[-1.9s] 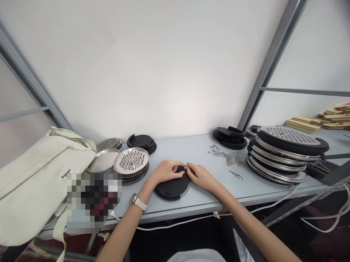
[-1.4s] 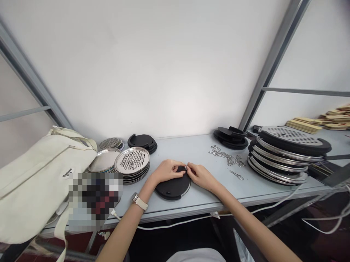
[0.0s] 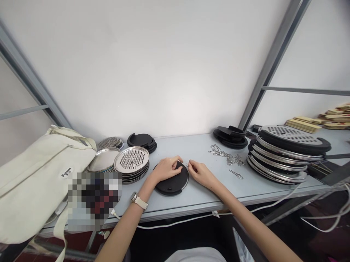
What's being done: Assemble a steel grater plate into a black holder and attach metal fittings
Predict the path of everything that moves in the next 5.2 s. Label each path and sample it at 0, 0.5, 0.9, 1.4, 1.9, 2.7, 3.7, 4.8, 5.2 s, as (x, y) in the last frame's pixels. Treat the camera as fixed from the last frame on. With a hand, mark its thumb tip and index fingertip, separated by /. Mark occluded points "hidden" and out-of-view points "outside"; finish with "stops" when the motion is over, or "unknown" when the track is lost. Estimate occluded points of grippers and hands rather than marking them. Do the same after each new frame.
right hand: (189, 165)/(193, 172) (188, 166)/(191, 172) (188, 166)/(189, 172) stops

